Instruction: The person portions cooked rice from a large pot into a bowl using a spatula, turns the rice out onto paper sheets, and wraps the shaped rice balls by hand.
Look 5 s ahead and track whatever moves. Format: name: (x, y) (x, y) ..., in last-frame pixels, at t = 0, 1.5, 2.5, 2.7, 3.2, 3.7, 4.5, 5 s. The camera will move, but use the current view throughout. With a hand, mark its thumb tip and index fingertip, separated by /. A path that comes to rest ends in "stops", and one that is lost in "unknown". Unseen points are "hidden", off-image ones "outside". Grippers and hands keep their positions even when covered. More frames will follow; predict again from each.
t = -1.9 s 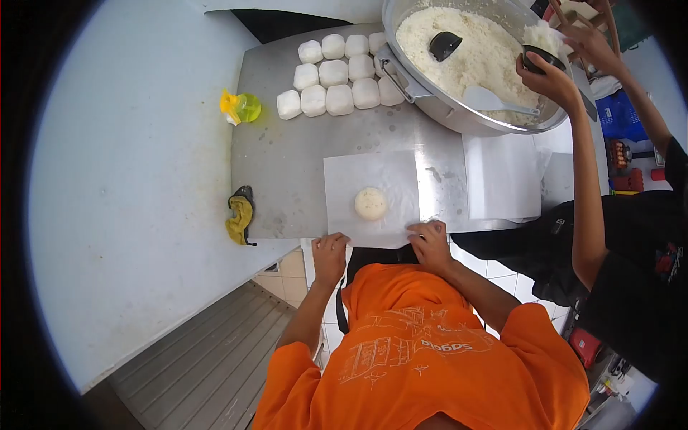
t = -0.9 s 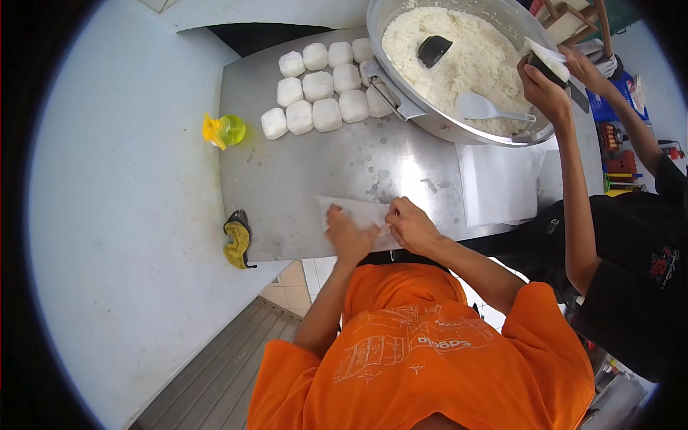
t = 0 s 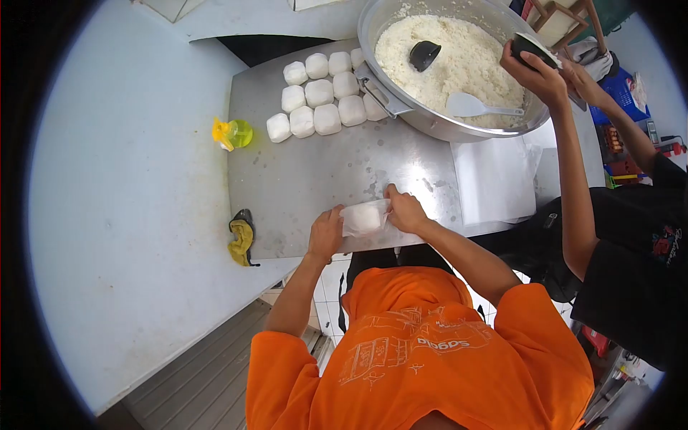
black bowl: (424, 55) (424, 55) (424, 55) (424, 55) (434, 65) (434, 51) (460, 98) (463, 107)
white plastic rice spatula: (476, 106) (476, 106) (476, 106) (472, 107) (457, 91) (499, 72) (489, 107) (501, 85)
rice ball with paper wrapper: (364, 218) (365, 221) (276, 104) stops
left hand: (341, 225)/(342, 211) (370, 214)/(373, 205) (266, 78)/(248, 83) (363, 20)/outside (428, 73)/(432, 44) (422, 59)/(434, 35) (448, 106)/(458, 90) (450, 118)/(455, 110)
right hand: (393, 214)/(390, 203) (396, 227)/(386, 220) (501, 80)/(499, 73) (502, 107)/(500, 105) (480, 96)/(480, 100) (515, 85)/(514, 89) (493, 95)/(499, 91) (500, 104)/(498, 104)

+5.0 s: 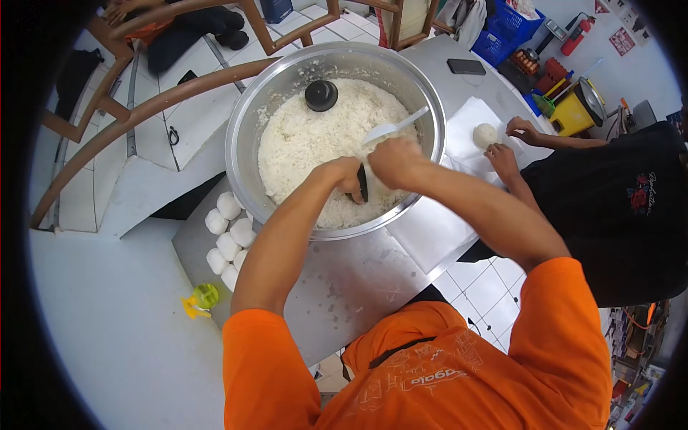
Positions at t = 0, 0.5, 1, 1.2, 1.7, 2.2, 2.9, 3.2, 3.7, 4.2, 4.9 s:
black bowl: (361, 183) (322, 148) (312, 156) (314, 152) (321, 147) (300, 205) (448, 204) (377, 246) (274, 160) (237, 149) (293, 186)
white plastic rice spatula: (379, 151) (372, 125) (318, 153) (339, 129) (331, 140) (380, 106) (497, 186) (432, 145) (370, 162) (327, 176) (340, 196)
left hand: (356, 205)/(357, 189) (341, 171)/(319, 136) (344, 171)/(299, 137) (342, 170)/(298, 137) (346, 163)/(299, 127) (334, 232)/(281, 183) (451, 223)/(440, 187) (404, 270)/(358, 201) (271, 182)/(264, 143) (247, 175)/(230, 133) (281, 207)/(285, 171)
right hand: (388, 173)/(387, 170) (397, 146)/(387, 135) (356, 163)/(343, 155) (367, 142)/(356, 135) (369, 150)/(353, 145) (425, 129)/(415, 113) (516, 207)/(519, 182) (464, 168)/(464, 148) (337, 156)/(342, 158) (327, 174)/(326, 165) (348, 182)/(334, 180)

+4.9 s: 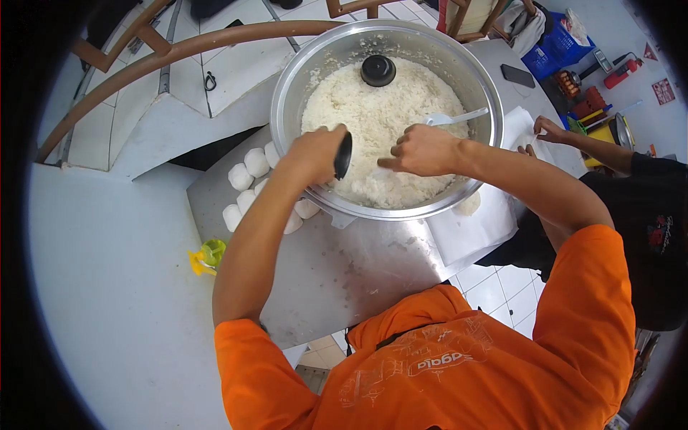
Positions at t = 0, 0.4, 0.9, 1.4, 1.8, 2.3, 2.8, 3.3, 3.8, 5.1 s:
black bowl: (342, 155) (374, 169) (386, 179) (371, 113) (385, 117) (390, 115) (347, 109) (513, 244) (497, 229) (494, 201)
white plastic rice spatula: (382, 175) (429, 180) (426, 144) (422, 101) (371, 117) (389, 88) (395, 121) (411, 161) stops
rice ball with paper wrapper: (467, 203) (467, 203) (467, 203) (467, 203) (467, 203) (467, 203) (467, 203) (467, 203) (467, 203) (442, 219)
left hand: (325, 175)/(336, 137) (353, 187)/(370, 161) (390, 201)/(392, 188) (395, 143)/(365, 89) (414, 139)/(372, 72) (415, 140)/(358, 71) (386, 130)/(326, 82) (481, 271)/(473, 236) (449, 222)/(446, 202) (409, 239)/(403, 245)
right hand: (402, 163)/(387, 158) (447, 173)/(447, 171) (407, 183)/(409, 176) (473, 123)/(471, 113) (438, 142)/(425, 127) (442, 115)/(430, 104) (449, 126)/(442, 114) (536, 220)/(506, 213) (516, 222)/(501, 217) (512, 197)/(492, 191)

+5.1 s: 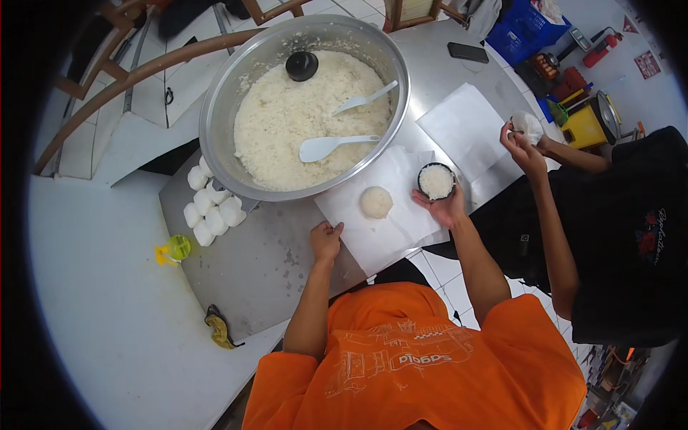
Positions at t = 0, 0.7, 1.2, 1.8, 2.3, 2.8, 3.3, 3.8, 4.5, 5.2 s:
black bowl: (435, 182) (400, 185) (379, 199) stops
rice ball with paper wrapper: (375, 203) (285, 261) (273, 267) (278, 274) (271, 268) (277, 271) (289, 282) (291, 280) (293, 276) (261, 268)
left hand: (342, 225)/(336, 232) (256, 282)/(253, 284) (298, 319)/(280, 302) (248, 279)/(246, 274) (291, 267)/(262, 264) (258, 268)/(259, 262) (276, 301)/(276, 290) (273, 290)/(273, 282) (293, 276)/(284, 272) (260, 262)/(256, 260)
right hand: (452, 174)/(429, 170) (395, 192)/(403, 173) (327, 284)/(320, 258) (297, 259)/(298, 252) (280, 256)/(273, 251) (300, 269)/(292, 267) (313, 286)/(305, 278) (307, 273)/(304, 265) (310, 284)/(305, 280) (283, 284)/(268, 271)

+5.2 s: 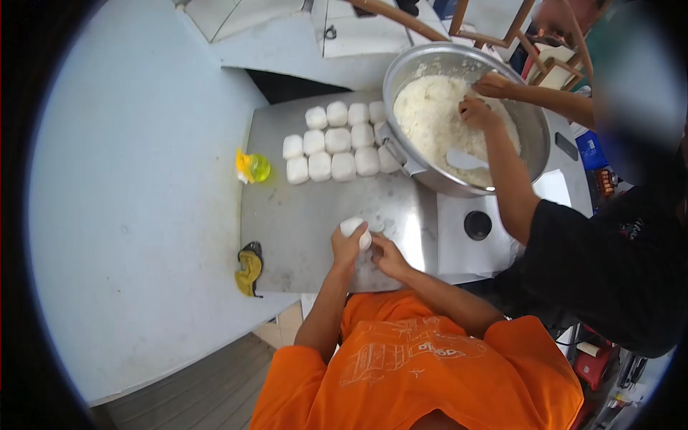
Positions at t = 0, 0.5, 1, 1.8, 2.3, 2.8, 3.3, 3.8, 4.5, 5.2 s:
black bowl: (477, 225) (477, 225) (477, 222) (505, 242) (479, 226) stops
rice ball with paper wrapper: (355, 231) (322, 217) (298, 197) stops
rice ball with paper wrapper: hidden hidden hidden (471, 222) (389, 228) (373, 253) (374, 250) (370, 248) (375, 260) (372, 260)
left hand: (364, 224)/(353, 222) (337, 218)/(310, 207) (449, 229)/(438, 213) (438, 219)/(431, 223) (356, 236)/(336, 222) (342, 293)/(345, 283) (378, 256)/(356, 244) (378, 254)/(355, 229) (348, 272)/(355, 263) (353, 259)/(352, 249)
right hand: (374, 256)/(364, 238) (418, 258)/(416, 251) (469, 221)/(483, 204) (482, 193)/(493, 182) (473, 232)/(496, 217) (407, 292)/(402, 283) (401, 233)/(403, 220) (395, 252)/(390, 247) (398, 277)/(393, 266) (396, 260)/(392, 253)

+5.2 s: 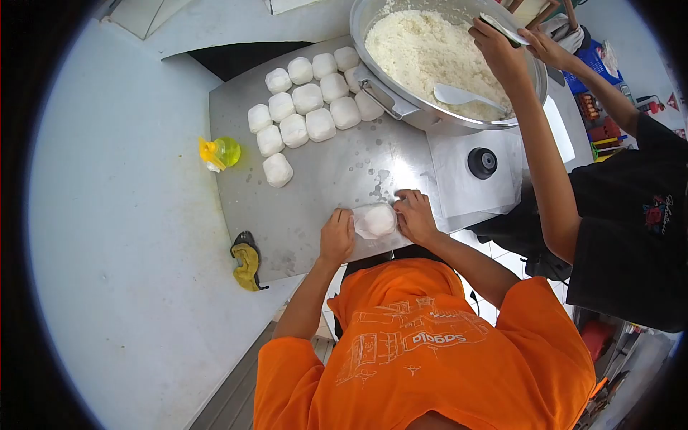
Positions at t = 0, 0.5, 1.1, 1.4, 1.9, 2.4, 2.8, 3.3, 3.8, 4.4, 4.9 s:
black bowl: (482, 162) (482, 162) (482, 162) (482, 162) (482, 162) (482, 162) (482, 162) (482, 162) (485, 194) (357, 149) (311, 150)
white plastic rice spatula: (461, 97) (461, 97) (461, 97) (461, 97) (461, 97) (461, 97) (461, 97) (461, 97) (461, 97) (454, 95) (393, 41)
rice ball with paper wrapper: (376, 220) (378, 220) (379, 221) (380, 213) (352, 218) (299, 218) (252, 198) (258, 180) stops
left hand: (354, 224)/(351, 213) (356, 233)/(356, 222) (362, 228)/(360, 223) (385, 219)/(369, 212) (340, 205)/(351, 198) (287, 204)/(288, 210) (233, 194)/(228, 198) (309, 175)/(302, 175) (499, 205)/(486, 161) (412, 155)/(337, 113) (351, 148)/(289, 126)
right hand: (402, 214)/(396, 208) (402, 216)/(397, 209) (404, 226)/(398, 218) (400, 230)/(395, 223) (373, 222)/(361, 206) (348, 238)/(339, 235) (384, 215)/(380, 211) (515, 152)/(525, 139) (511, 179)/(503, 166) (476, 102)/(474, 91) (413, 38)/(412, 35)

